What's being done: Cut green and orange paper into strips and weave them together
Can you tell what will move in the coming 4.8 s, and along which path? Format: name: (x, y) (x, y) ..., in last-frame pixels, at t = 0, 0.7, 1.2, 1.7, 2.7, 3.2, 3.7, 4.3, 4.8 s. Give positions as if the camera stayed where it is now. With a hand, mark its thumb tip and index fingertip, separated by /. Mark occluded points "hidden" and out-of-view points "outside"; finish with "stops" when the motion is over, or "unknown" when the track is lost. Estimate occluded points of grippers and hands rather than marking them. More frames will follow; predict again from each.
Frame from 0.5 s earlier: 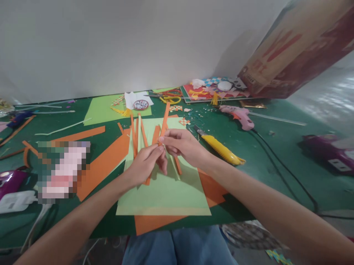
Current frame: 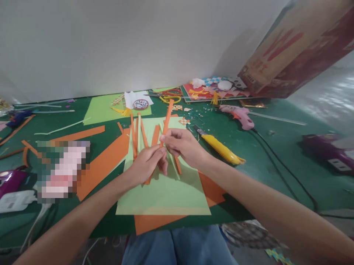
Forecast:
folded orange paper strip: (161, 143) (163, 135) (164, 133) (165, 131) (164, 128) (165, 125) (170, 122) stops

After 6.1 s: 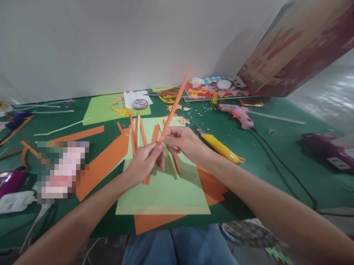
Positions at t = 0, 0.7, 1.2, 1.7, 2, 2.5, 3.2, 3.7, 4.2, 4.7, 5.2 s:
folded orange paper strip: (172, 113) (175, 108) (178, 106) (186, 103) (188, 101) (184, 102) (175, 111) (172, 119) (168, 127) (164, 135) (162, 141)

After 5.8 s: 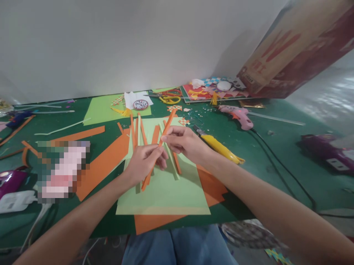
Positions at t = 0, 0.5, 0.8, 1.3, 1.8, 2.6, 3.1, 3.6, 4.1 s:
folded orange paper strip: (159, 147) (157, 155) (155, 161) (155, 166) (154, 168) (149, 170) (148, 172) stops
right hand: (159, 140)/(169, 141) (160, 138)/(170, 139) (159, 141)/(169, 143) (158, 142)/(169, 143) (158, 141)/(168, 143) (158, 140)/(169, 144) (159, 138)/(171, 141) (169, 125)/(177, 128) (164, 148)/(165, 149)

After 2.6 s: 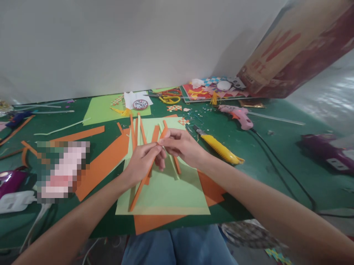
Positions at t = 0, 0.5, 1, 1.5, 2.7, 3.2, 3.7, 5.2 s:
folded orange paper strip: (148, 170) (147, 172) (146, 171) (144, 173) (150, 172) (166, 178) (177, 182) (163, 153)
left hand: (162, 146)/(164, 159) (162, 144)/(165, 155) (162, 145)/(164, 159) (162, 147)/(164, 161) (163, 144)/(169, 155) (166, 146)/(170, 160) (162, 141)/(159, 149) (159, 138)/(156, 150)
right hand: (158, 140)/(169, 144) (159, 139)/(170, 141) (169, 125)/(177, 128) (164, 148)/(165, 149) (165, 138)/(169, 138) (163, 141)/(168, 142) (162, 149)/(170, 150) (161, 149)/(168, 149)

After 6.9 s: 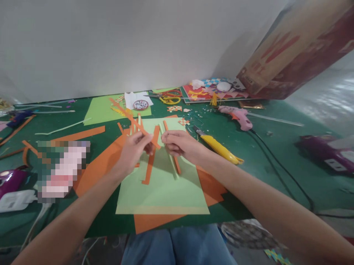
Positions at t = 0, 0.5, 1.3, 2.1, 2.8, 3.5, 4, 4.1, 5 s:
folded orange paper strip: (136, 125) (173, 126) (171, 145) stops
flat orange paper strip: (152, 156) (152, 156) (152, 152) (146, 153) (150, 153) (147, 151) (149, 149) (149, 149) (155, 140)
left hand: (155, 135)/(150, 146) (173, 157)/(169, 170) (155, 152)/(158, 146) (148, 148)/(152, 144) (151, 149)/(155, 146) (146, 147)/(151, 143) (148, 147)/(154, 143) (148, 147)/(154, 143) (152, 140)/(154, 151)
right hand: (160, 141)/(166, 143) (167, 122)/(167, 135) (168, 136)/(180, 145) (168, 141)/(166, 144) (168, 142)/(165, 145) (168, 143)/(165, 145) (163, 144)/(157, 143) (163, 145)/(155, 142) (170, 129)/(159, 125)

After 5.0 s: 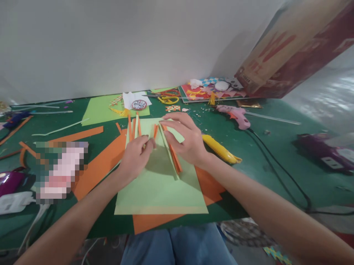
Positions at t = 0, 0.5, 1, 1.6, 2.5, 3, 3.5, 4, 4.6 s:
light green paper strip: (152, 135) (161, 135) (171, 125) (160, 140) (158, 144) (159, 144) (160, 144) (158, 145) (157, 146)
left hand: (150, 140)/(152, 151) (161, 143)/(159, 160) (162, 146)/(159, 162) (161, 140)/(163, 153) (168, 148)/(165, 152) (164, 148)/(163, 157) (163, 147)/(160, 165) (162, 146)/(161, 163) (162, 146)/(162, 159)
right hand: (167, 129)/(156, 125) (160, 131)/(166, 141) (178, 114)/(183, 125) (158, 137)/(167, 140) (156, 142)/(161, 143) (156, 140)/(165, 145) (157, 137)/(170, 143) stops

